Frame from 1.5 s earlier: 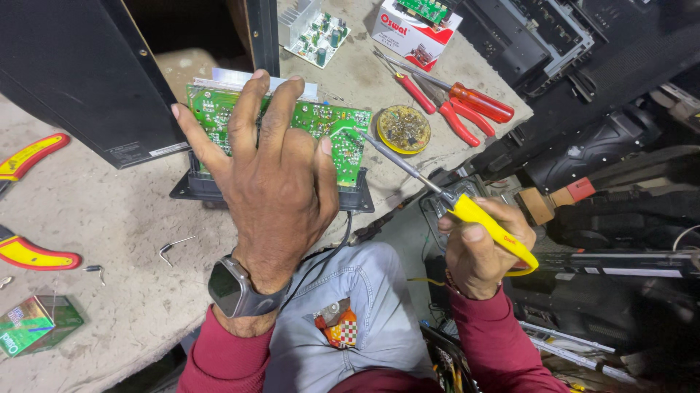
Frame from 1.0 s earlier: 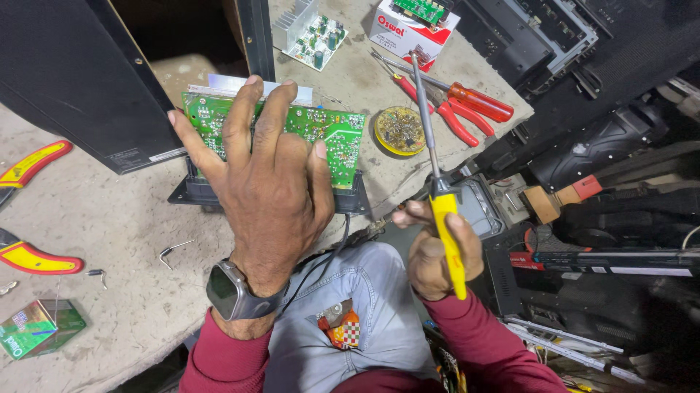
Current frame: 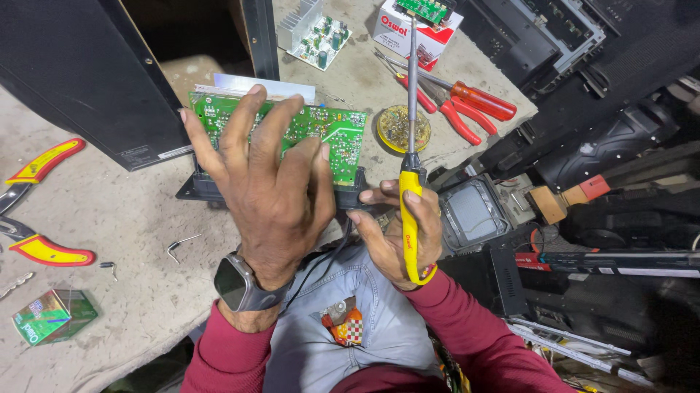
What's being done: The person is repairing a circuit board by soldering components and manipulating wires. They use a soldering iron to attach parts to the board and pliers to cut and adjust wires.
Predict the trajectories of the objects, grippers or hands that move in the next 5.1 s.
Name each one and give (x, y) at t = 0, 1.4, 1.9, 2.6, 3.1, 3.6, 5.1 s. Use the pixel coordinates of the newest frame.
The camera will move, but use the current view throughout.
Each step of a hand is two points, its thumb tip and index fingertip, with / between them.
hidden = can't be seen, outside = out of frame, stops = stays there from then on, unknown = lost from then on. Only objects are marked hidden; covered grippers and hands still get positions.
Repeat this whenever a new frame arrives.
yellow soldering iron: (411, 172) (441, 211) (434, 208) (423, 213) (423, 211) (418, 216) (505, 171)
left hand: (322, 149)/(315, 151) (314, 146)/(307, 147) (314, 145)/(306, 145) (310, 141)/(303, 139) (310, 139)/(302, 139) (310, 139)/(303, 138) (294, 157)/(299, 150)
right hand: (343, 204)/(412, 176) (459, 246)/(476, 217) (452, 232)/(463, 210) (434, 232)/(457, 211) (433, 231)/(457, 211) (426, 239)/(451, 220) (532, 168)/(523, 171)

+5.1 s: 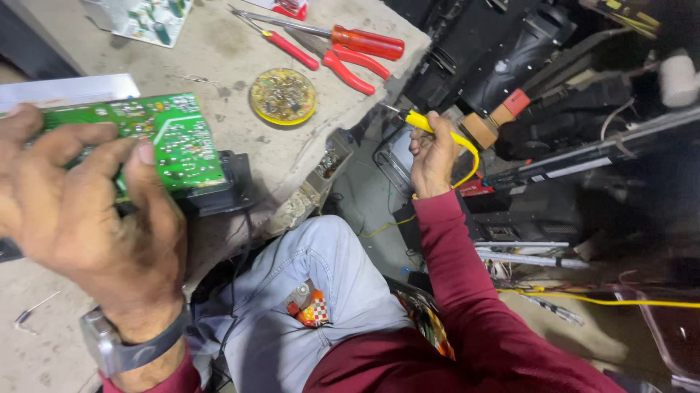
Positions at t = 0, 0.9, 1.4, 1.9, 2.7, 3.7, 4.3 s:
yellow soldering iron: (413, 118) hidden hidden hidden (354, 124) stops
large green circuit board with heatsink and black panel: (98, 158) (87, 167) (94, 154) (92, 171) stops
slim red-handled blade tool: (281, 44) (262, 47) hidden hidden (263, 165) (253, 170) (224, 167)
left hand: (139, 174)/(137, 165) (138, 163)/(123, 155) (131, 155)/(124, 143) (125, 163)/(118, 154) (145, 163)/(131, 160) (143, 161)/(131, 160) (150, 155)/(140, 170)
right hand: (435, 108)/(430, 114) (244, 68)/(261, 52) unknown

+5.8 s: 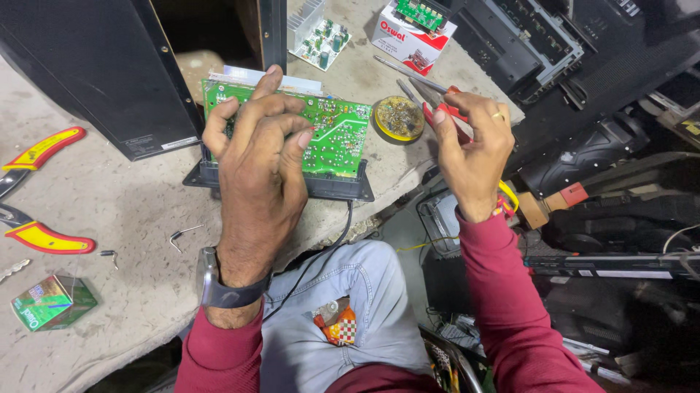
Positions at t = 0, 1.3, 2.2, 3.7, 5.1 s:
large green circuit board with heatsink and black panel: (284, 133) (281, 136) (283, 135) (284, 182) (284, 182)
short red wire: hidden (326, 144) (336, 145) (356, 245) (331, 272)
left hand: (304, 132)/(309, 132) (323, 150)/(317, 139) (336, 149)/(336, 151) (353, 254)/(353, 248) (336, 285)/(324, 268)
right hand: (439, 114)/(450, 99) (341, 144)/(341, 137) (344, 142)/(350, 139) (361, 240)/(372, 236) (340, 265)/(345, 257)

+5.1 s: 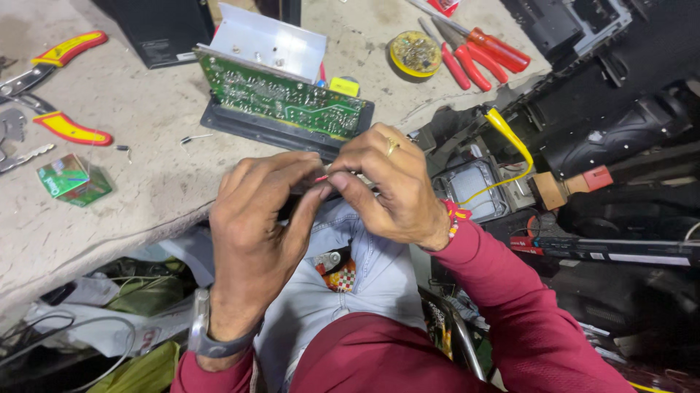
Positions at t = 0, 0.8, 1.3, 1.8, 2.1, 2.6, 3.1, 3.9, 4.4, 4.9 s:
yellow soldering iron: (491, 115) (491, 115) (491, 115) (491, 115) (491, 115) (491, 115) (491, 115) (491, 115) (518, 127) (564, 140)
large green circuit board with heatsink and black panel: (284, 96) (284, 96) (284, 96) (284, 96) (284, 96) (284, 96) (288, 51) (289, 36) stops
round yellow flux tin: (415, 55) (424, 50) (416, 149) (410, 160) (409, 161) (430, 66) (418, 56) stops
short red wire: (323, 178) (335, 153) (386, 149) (387, 146) (385, 146) (346, 136) (335, 51) (331, 14) (338, 16) (335, 22)
left hand: (325, 191)/(314, 168) (328, 164)/(321, 156) (382, 161)/(375, 156) (385, 155)/(376, 156) (384, 153)/(374, 155) (344, 144)/(334, 143) (330, 61)/(319, 59) (334, 25)/(319, 23) (338, 27)/(323, 31) (336, 32)/(323, 38)
right hand: (333, 176)/(338, 166) (409, 71)/(462, 14) (396, 183)/(468, 124) (396, 192)/(451, 140) (396, 191)/(447, 146) (406, 89)/(463, 39) (420, 114)/(449, 90) (546, 147)/(511, 145) (547, 143)/(539, 139) (580, 179)/(585, 168)

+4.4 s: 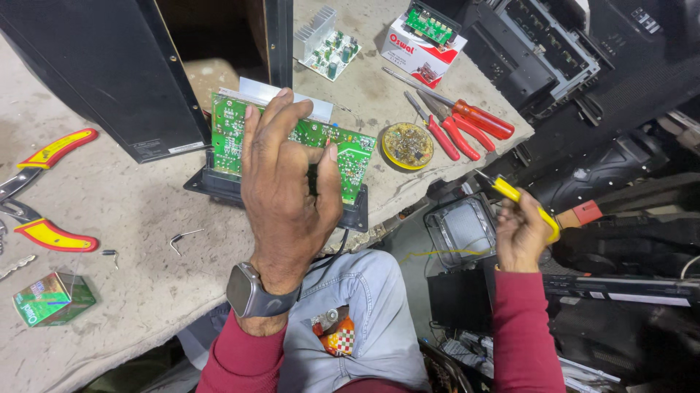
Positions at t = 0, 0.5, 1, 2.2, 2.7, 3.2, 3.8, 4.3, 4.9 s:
yellow soldering iron: (500, 186) (548, 221) (444, 211) (423, 214) (480, 121) (520, 165) (514, 176) (515, 175) (516, 167)
left hand: (328, 149)/(315, 157) (327, 153)/(316, 162) (322, 157)/(311, 166) (323, 151)/(312, 156) (310, 146)/(305, 145) (324, 150)/(314, 148) (327, 153)/(321, 152) stops
right hand: (529, 196)/(521, 192) (569, 250)/(571, 236) (469, 233)/(476, 215) (448, 231)/(464, 217) (515, 198)/(509, 187) (549, 195)/(540, 169) (535, 193)/(525, 180) (538, 193)/(525, 181) (533, 185)/(529, 173)

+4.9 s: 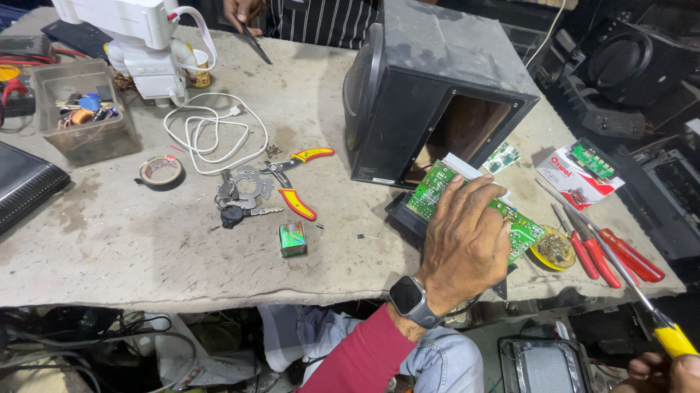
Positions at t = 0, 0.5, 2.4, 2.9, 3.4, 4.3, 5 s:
yellow soldering iron: (666, 330) (671, 324) outside outside outside (627, 336) (619, 338)
large green circuit board with heatsink and black panel: (471, 215) (470, 213) (494, 221) (484, 219) stops
left hand: (505, 228)/(497, 225) (501, 226)/(498, 220) (504, 236)/(489, 232) (507, 231)/(496, 230) (516, 236)/(510, 239) (511, 241)/(507, 243) (517, 242)/(511, 239)
right hand: (683, 361)/(679, 347) (692, 349)/(673, 329) outside outside outside (663, 372)/(663, 347) (634, 366)/(654, 353)

